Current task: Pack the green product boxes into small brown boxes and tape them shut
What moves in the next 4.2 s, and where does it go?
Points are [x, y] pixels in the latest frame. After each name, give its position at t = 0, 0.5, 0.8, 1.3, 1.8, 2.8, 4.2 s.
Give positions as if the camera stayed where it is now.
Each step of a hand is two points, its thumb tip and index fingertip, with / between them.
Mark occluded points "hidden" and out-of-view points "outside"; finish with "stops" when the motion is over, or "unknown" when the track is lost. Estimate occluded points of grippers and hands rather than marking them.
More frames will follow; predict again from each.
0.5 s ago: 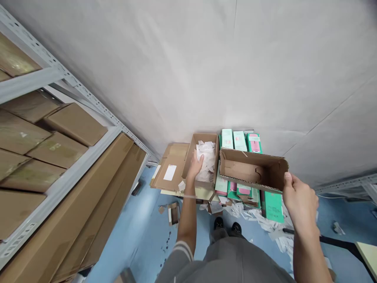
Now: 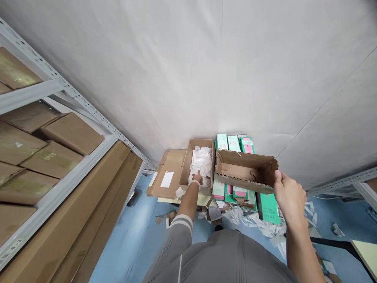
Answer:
small open brown cardboard box: [246, 171] [244, 171] [242, 169] [240, 170] [239, 170] outside outside
handful of white packing paper: hidden [200, 168] [200, 162] [248, 173] [243, 174] outside outside
right hand: [277, 174]/[274, 179] [274, 171]/[272, 176] [272, 170]/[271, 174] [271, 171]/[268, 175] [269, 172]/[268, 176] outside unknown

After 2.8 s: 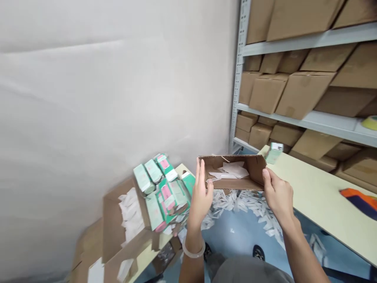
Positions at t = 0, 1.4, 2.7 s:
small open brown cardboard box: [232, 172] [319, 177] [318, 176]
handful of white packing paper: [231, 171] [312, 179] [311, 175]
left hand: [211, 180]/[204, 161] [302, 170]/[303, 159] [274, 146]/[269, 142]
right hand: [266, 173]/[262, 171] [349, 189]/[342, 194] [350, 185]/[343, 190]

